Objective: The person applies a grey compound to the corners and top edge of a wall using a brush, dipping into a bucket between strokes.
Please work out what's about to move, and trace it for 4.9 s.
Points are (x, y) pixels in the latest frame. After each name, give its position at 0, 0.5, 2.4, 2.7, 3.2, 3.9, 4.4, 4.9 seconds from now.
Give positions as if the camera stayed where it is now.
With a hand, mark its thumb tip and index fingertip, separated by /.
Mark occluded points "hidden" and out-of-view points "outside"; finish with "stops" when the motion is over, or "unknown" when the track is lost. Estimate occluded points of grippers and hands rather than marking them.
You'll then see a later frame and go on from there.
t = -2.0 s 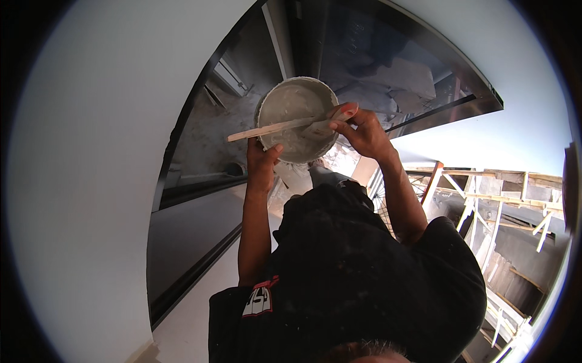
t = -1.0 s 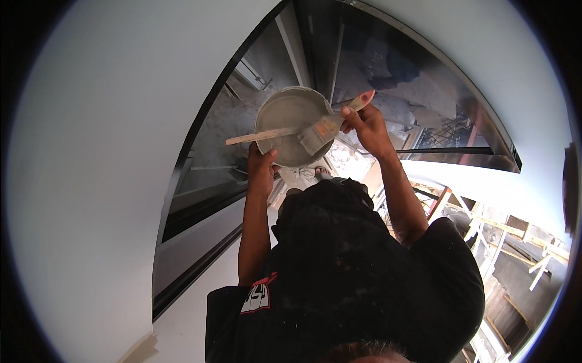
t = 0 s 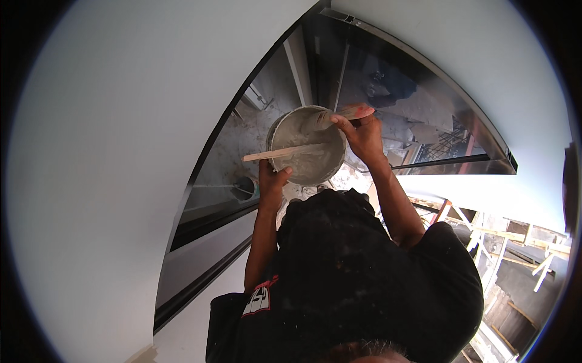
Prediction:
white bucket of grey compound with stir stick: (307, 146) (308, 146) (278, 145) stops
left hand: (289, 169)/(278, 150) (287, 169)/(277, 153) (262, 170)/(259, 160) stops

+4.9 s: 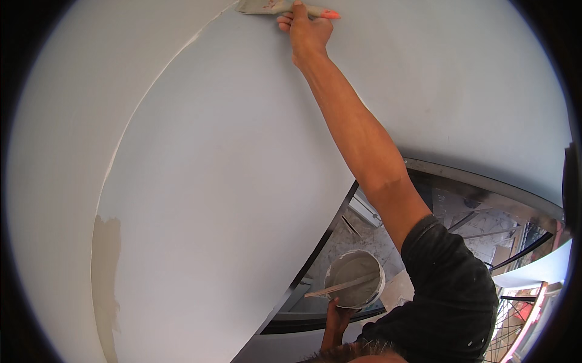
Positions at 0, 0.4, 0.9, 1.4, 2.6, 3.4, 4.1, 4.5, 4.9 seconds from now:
paintbrush with orange-tipped handle: (288, 7) (288, 8) (290, 8) (300, 10) (289, 2) (294, 2) hidden hidden hidden
right hand: (294, 6)/(289, 11) (294, 6)/(291, 10) (298, 5)/(297, 10) (307, 12)/(310, 11) (295, 10)/(293, 0) (292, 2)/outside outside outside outside

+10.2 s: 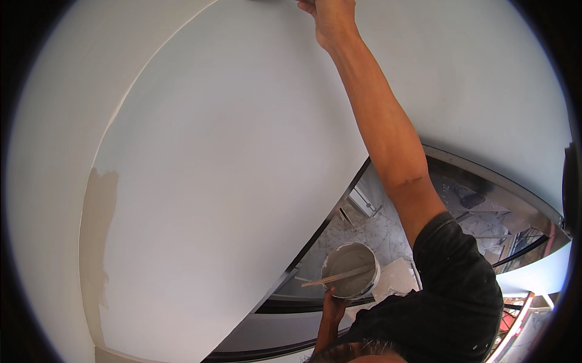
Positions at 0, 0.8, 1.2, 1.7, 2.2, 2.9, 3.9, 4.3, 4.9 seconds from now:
paintbrush with orange-tipped handle: hidden (276, 1) (367, 4) (305, 4) (294, 8) (289, 4) stops
right hand: outside outside outside (314, 1)/(312, 6) (300, 6)/(298, 12) (295, 5)/(294, 11) (293, 1)/(292, 5) stops

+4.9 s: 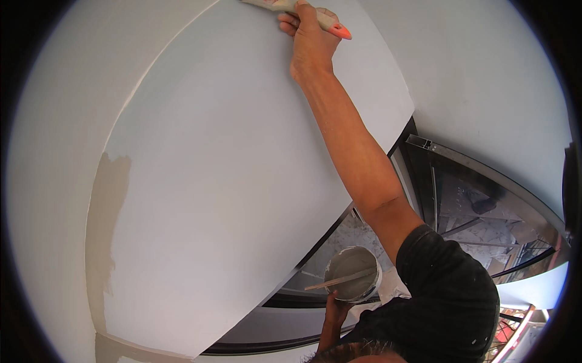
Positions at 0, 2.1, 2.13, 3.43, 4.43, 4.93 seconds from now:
paintbrush with orange-tipped handle: (296, 7) outside outside outside outside outside
right hand: (299, 5)/(297, 8) outside outside outside outside outside

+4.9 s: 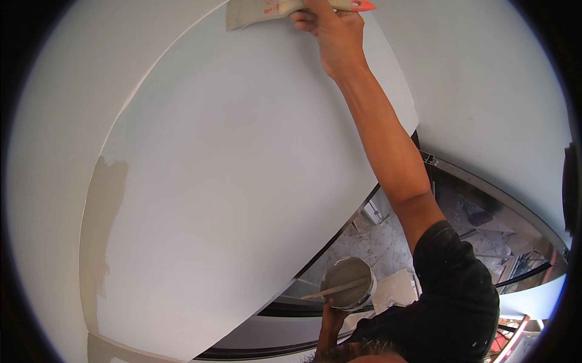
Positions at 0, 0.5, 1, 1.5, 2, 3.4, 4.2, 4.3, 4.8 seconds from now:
paintbrush with orange-tipped handle: (298, 5) (302, 2) (309, 2) outside outside (301, 4) (317, 3) (312, 7) hidden
right hand: outside outside outside outside outside outside outside (326, 0)/(317, 3) outside

